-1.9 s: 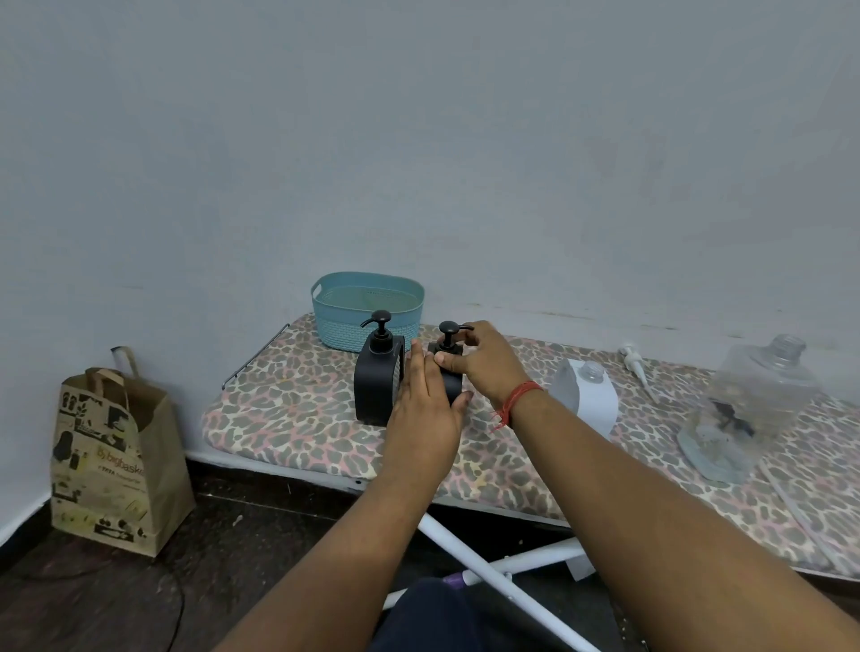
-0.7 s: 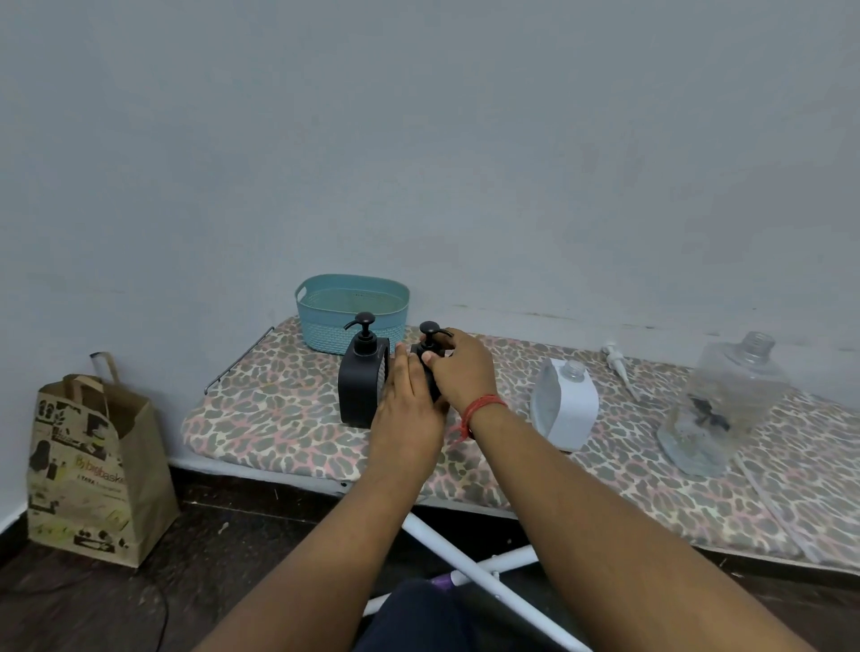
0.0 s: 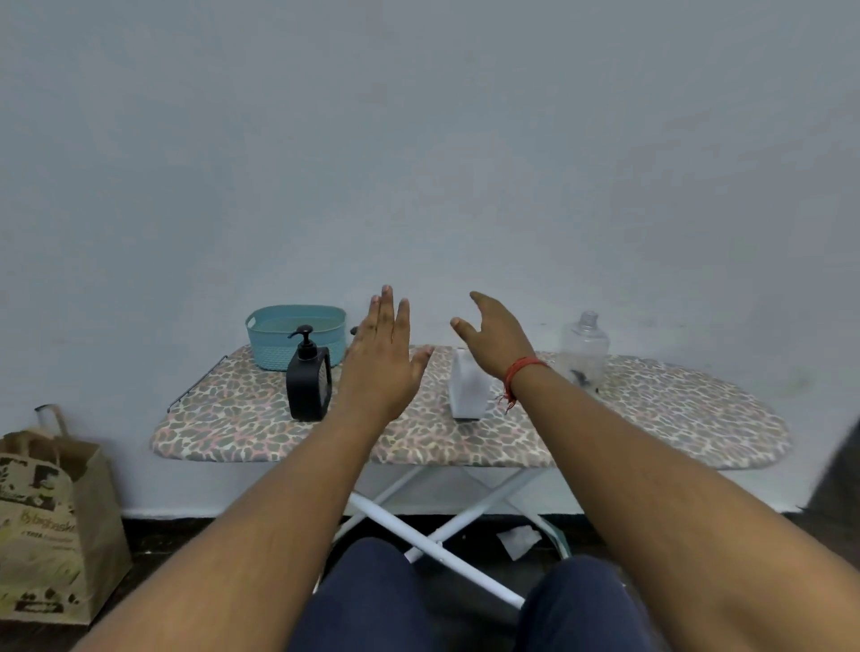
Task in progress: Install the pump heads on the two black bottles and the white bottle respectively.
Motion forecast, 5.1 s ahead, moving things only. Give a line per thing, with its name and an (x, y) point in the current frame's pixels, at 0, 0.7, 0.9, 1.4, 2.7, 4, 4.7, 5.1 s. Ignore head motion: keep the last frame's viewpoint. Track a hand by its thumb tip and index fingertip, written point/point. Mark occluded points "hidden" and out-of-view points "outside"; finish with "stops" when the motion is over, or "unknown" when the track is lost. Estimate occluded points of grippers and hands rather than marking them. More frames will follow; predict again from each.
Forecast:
white pump head: hidden hidden hidden (491, 337) (474, 333) (471, 341) stops
left hand: (427, 342)/(398, 296) (471, 371)/(443, 333) (470, 372)/(444, 336) (466, 375)/(437, 345) (493, 373)/(452, 335) (480, 383)/(445, 343) stops
right hand: (455, 316)/(475, 291) (501, 351)/(509, 343) (512, 356)/(516, 349) (504, 346)/(500, 336) (471, 347)/(474, 343) (467, 360)/(491, 325) (468, 358)/(480, 332) (462, 354)/(465, 342)

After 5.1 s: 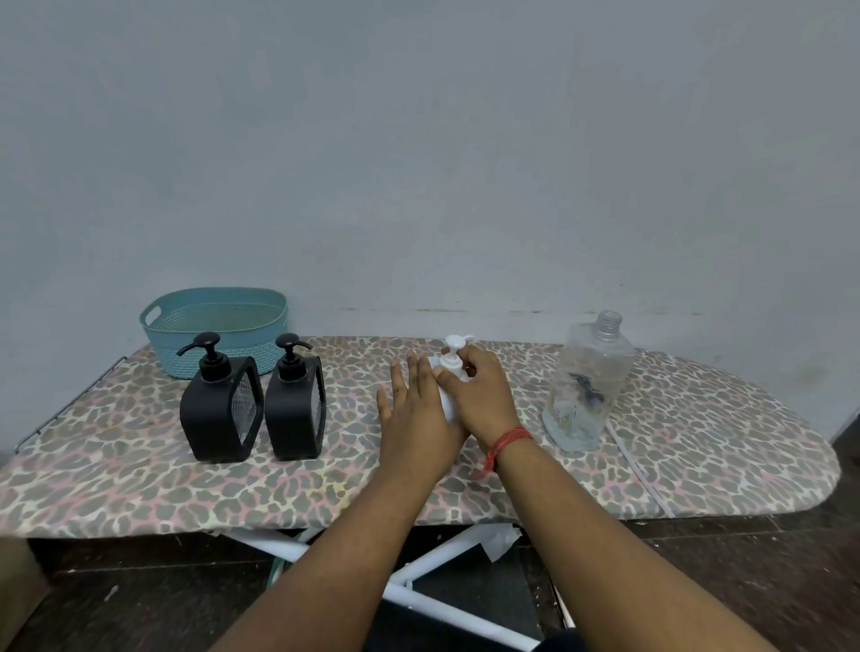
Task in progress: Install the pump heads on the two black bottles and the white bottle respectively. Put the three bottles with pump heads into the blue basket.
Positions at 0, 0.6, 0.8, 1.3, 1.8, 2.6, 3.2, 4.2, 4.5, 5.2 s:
black pump bottle: (222, 407) (222, 407) (222, 407) (222, 407) (222, 407) (222, 407) (222, 407) (209, 384) (165, 308) (181, 304)
left hand: (458, 404)/(415, 351) (466, 405)/(416, 353) (469, 404)/(416, 353) (456, 405)/(416, 354) (462, 405)/(414, 353) (467, 402)/(408, 342) (268, 356)/(219, 276) (189, 393)/(197, 359) (135, 312)/(157, 286) (157, 305)/(165, 291)
right hand: (437, 367)/(442, 348) (442, 363)/(447, 354) (442, 365)/(440, 354) (441, 365)/(445, 351) (446, 363)/(448, 351) (458, 364)/(482, 339) (336, 375)/(354, 349) (182, 422)/(192, 370) (143, 319)/(143, 307) (173, 295)/(177, 280)

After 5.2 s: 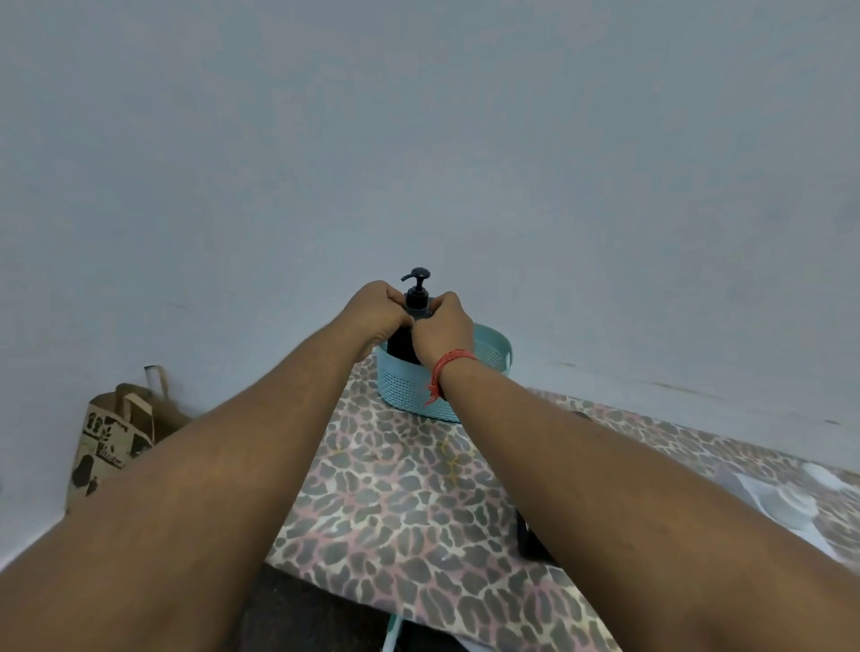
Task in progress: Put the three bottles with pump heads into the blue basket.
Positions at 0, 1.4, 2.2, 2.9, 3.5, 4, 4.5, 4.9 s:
black pump bottle: (532, 540) (532, 540) (560, 506) (520, 339) (448, 330) (444, 341) stops
left hand: (400, 332)/(412, 319) (542, 384)/(493, 343) (557, 485)/(552, 463) (519, 331)/(527, 322) (436, 332)/(446, 333) (437, 359)/(439, 350) (481, 389)/(455, 343) (671, 452)/(610, 376)
right hand: (423, 327)/(426, 310) (672, 406)/(653, 364) (600, 492)/(590, 480) (539, 341)/(541, 335) (458, 341)/(461, 342) (464, 354)/(453, 349) (537, 371)/(532, 346) (750, 401)/(749, 355)

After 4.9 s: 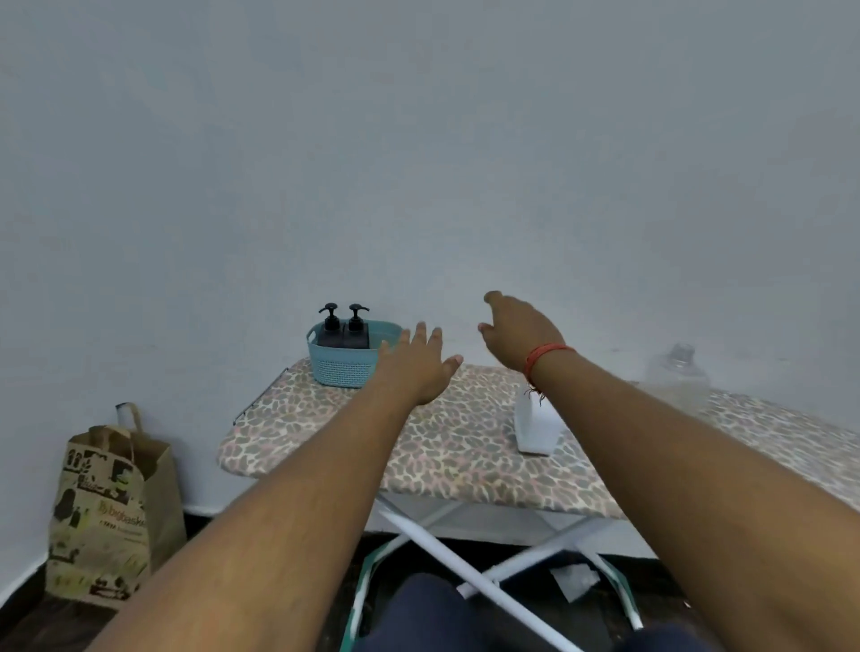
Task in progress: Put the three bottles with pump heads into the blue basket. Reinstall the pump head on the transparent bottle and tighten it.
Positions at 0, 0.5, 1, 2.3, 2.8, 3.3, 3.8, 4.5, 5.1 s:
white bottle: (537, 422) (537, 422) (531, 396) (375, 335) stops
white pump head: (549, 369) (549, 369) (535, 361) (370, 311) (379, 316) stops
transparent bottle: (675, 382) (675, 382) (675, 382) (675, 382) (675, 382) (675, 382) (675, 382) (666, 402) (555, 375)
left hand: (457, 354)/(435, 325) (531, 389)/(501, 373) (531, 386)/(534, 375) (368, 337)/(364, 334) (373, 349)/(365, 337) (406, 366)/(393, 336) (531, 394)/(512, 354) (689, 399)/(656, 373) (569, 361)/(545, 343)
right hand: (483, 319)/(489, 299) (580, 383)/(582, 379) (539, 388)/(529, 391) (382, 338)/(374, 331) (386, 342)/(388, 329) (426, 362)/(440, 334) (562, 398)/(584, 367) (707, 421)/(705, 396) (572, 389)/(565, 365)

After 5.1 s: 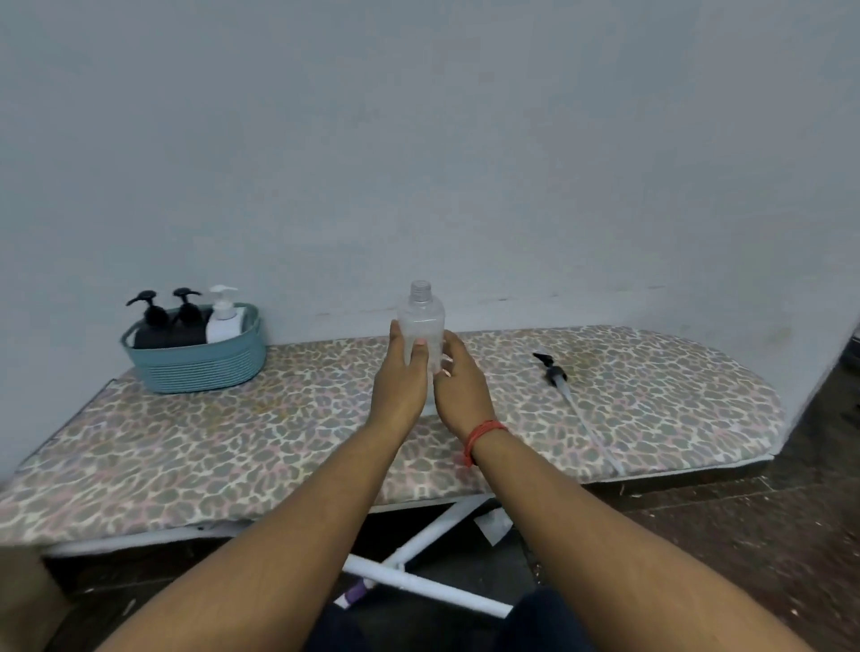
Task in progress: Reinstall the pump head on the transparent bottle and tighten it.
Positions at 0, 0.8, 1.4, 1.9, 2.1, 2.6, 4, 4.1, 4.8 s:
transparent bottle: (422, 345) (388, 366) stops
black pump head with long tube: (554, 372) (548, 366) (543, 361) (528, 222) (525, 166) (461, 162) (384, 293) stops
left hand: (427, 331)/(406, 310) (487, 391)/(470, 334) (533, 395)/(515, 355) (457, 320)/(440, 256) (378, 310)/(346, 254) (402, 328)/(346, 286) (401, 340)/(384, 310) (399, 339)/(384, 312) (409, 331)/(380, 312)
right hand: (439, 360)/(427, 334) (515, 365)/(521, 351) (542, 365)/(553, 370) (518, 220)/(523, 234) (517, 159)/(520, 179) (449, 162)/(458, 169) (374, 315)/(394, 276) (376, 314)/(394, 280) (383, 298)/(373, 284)

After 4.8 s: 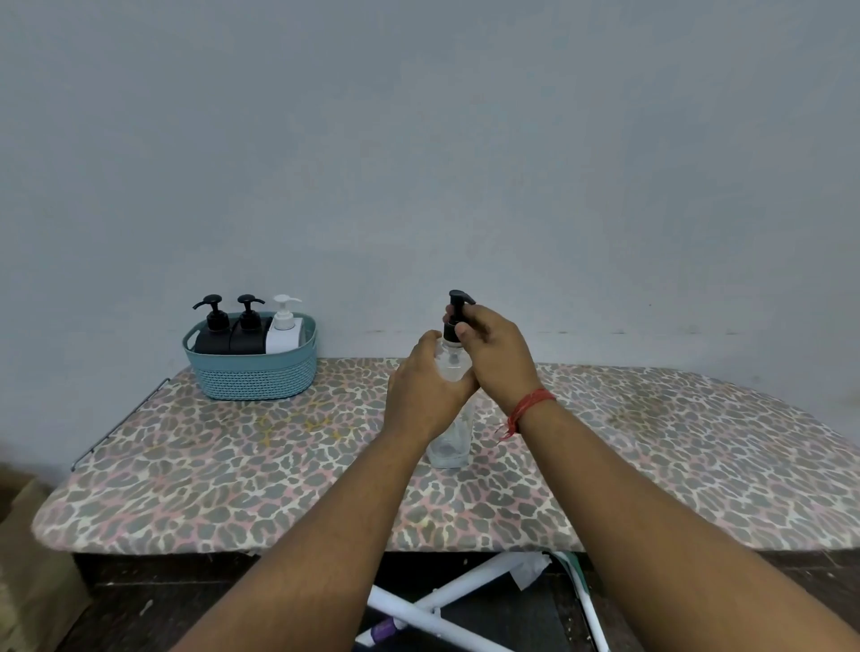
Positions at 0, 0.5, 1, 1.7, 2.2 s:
left hand: (487, 365)/(452, 340) (490, 369)/(449, 335) (491, 367)/(451, 331) (479, 381)/(436, 341) (434, 426)/(416, 374)
right hand: (460, 326)/(450, 310) (455, 326)/(447, 319) (452, 332)/(445, 321) (467, 341)/(469, 319) (432, 428)/(438, 397)

